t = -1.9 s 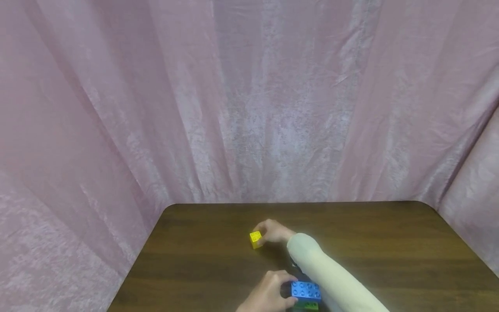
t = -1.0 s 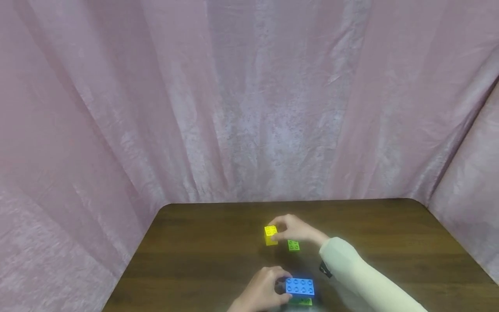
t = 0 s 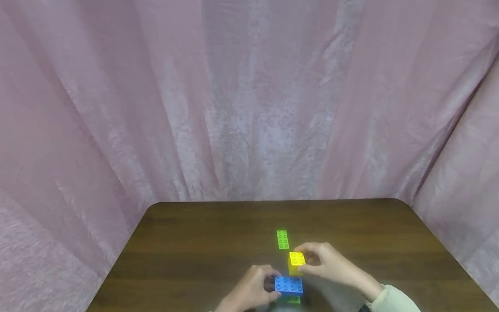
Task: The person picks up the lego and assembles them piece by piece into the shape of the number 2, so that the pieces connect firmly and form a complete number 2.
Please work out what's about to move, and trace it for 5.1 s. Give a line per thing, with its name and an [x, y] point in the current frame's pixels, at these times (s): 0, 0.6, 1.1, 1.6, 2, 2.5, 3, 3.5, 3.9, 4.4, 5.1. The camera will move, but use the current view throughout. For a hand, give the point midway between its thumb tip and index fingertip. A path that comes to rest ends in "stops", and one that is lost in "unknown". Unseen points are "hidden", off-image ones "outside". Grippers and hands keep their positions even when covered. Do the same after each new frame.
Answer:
yellow square lego brick: [296, 263] [300, 275] [299, 276] stops
right hand: [292, 260] [296, 271] [295, 273] [292, 274] [291, 274] [290, 276] stops

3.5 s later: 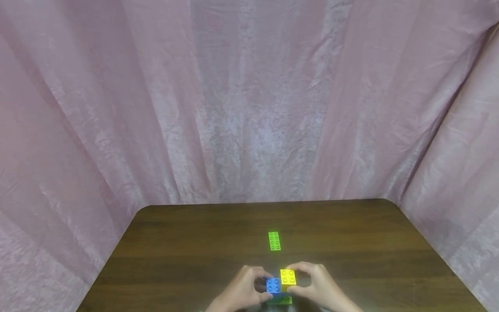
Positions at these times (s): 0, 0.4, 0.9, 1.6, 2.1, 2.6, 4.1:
right hand: [281, 278] [282, 279] [281, 279] [281, 280] [282, 278] [290, 270] [281, 244]

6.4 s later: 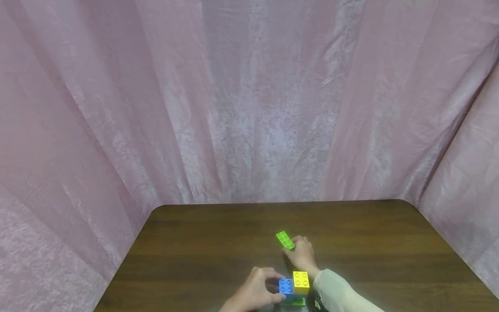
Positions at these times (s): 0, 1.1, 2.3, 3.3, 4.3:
lime green flat lego plate: [285, 240] [286, 243] [290, 255] [293, 270] [294, 276]
right hand: [286, 245] [288, 245] [292, 257] [296, 271] [296, 279]

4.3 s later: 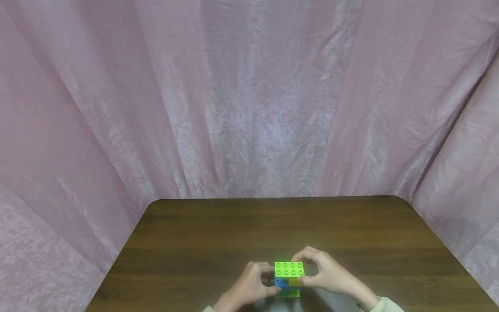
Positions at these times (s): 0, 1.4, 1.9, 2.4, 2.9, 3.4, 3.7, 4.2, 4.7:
yellow square lego brick: [295, 282] [294, 283] [294, 282] [294, 282] [294, 282] [293, 282] [290, 276] [293, 255] [296, 240]
lime green flat lego plate: [289, 270] [289, 270] [289, 269] [290, 270] [290, 270] [289, 269] [286, 264] [288, 240] [290, 224]
blue and green lego stack: [286, 289] [286, 288] [286, 288] [287, 288] [287, 289] [286, 287] [283, 283] [283, 266] [284, 259]
left hand: [279, 281] [280, 282] [280, 281] [281, 282] [280, 282] [280, 282] [277, 276] [276, 256] [277, 257]
right hand: [291, 272] [291, 271] [290, 271] [290, 271] [291, 270] [289, 270] [287, 264] [291, 240] [295, 223]

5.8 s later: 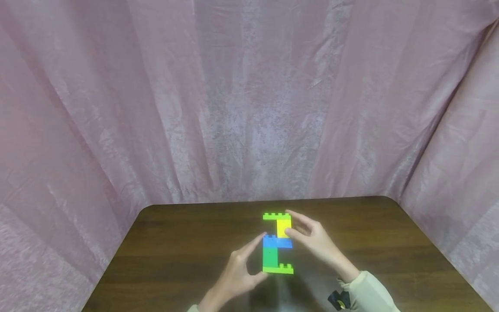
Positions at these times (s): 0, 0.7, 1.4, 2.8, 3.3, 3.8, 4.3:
yellow square lego brick: [284, 228] [282, 226] [283, 227] [280, 229] [279, 234] [279, 241] [279, 245]
lime green flat lego plate: [277, 217] [275, 214] [276, 215] [274, 220] [273, 226] [272, 234] [272, 239]
blue and green lego stack: [274, 255] [273, 253] [272, 253] [271, 252] [271, 256] [272, 263] [273, 265]
left hand: [265, 250] [265, 249] [266, 250] [265, 249] [267, 255] [267, 263] [268, 267]
right hand: [284, 220] [281, 227] [280, 228] [277, 230] [276, 235] [276, 242] [277, 245]

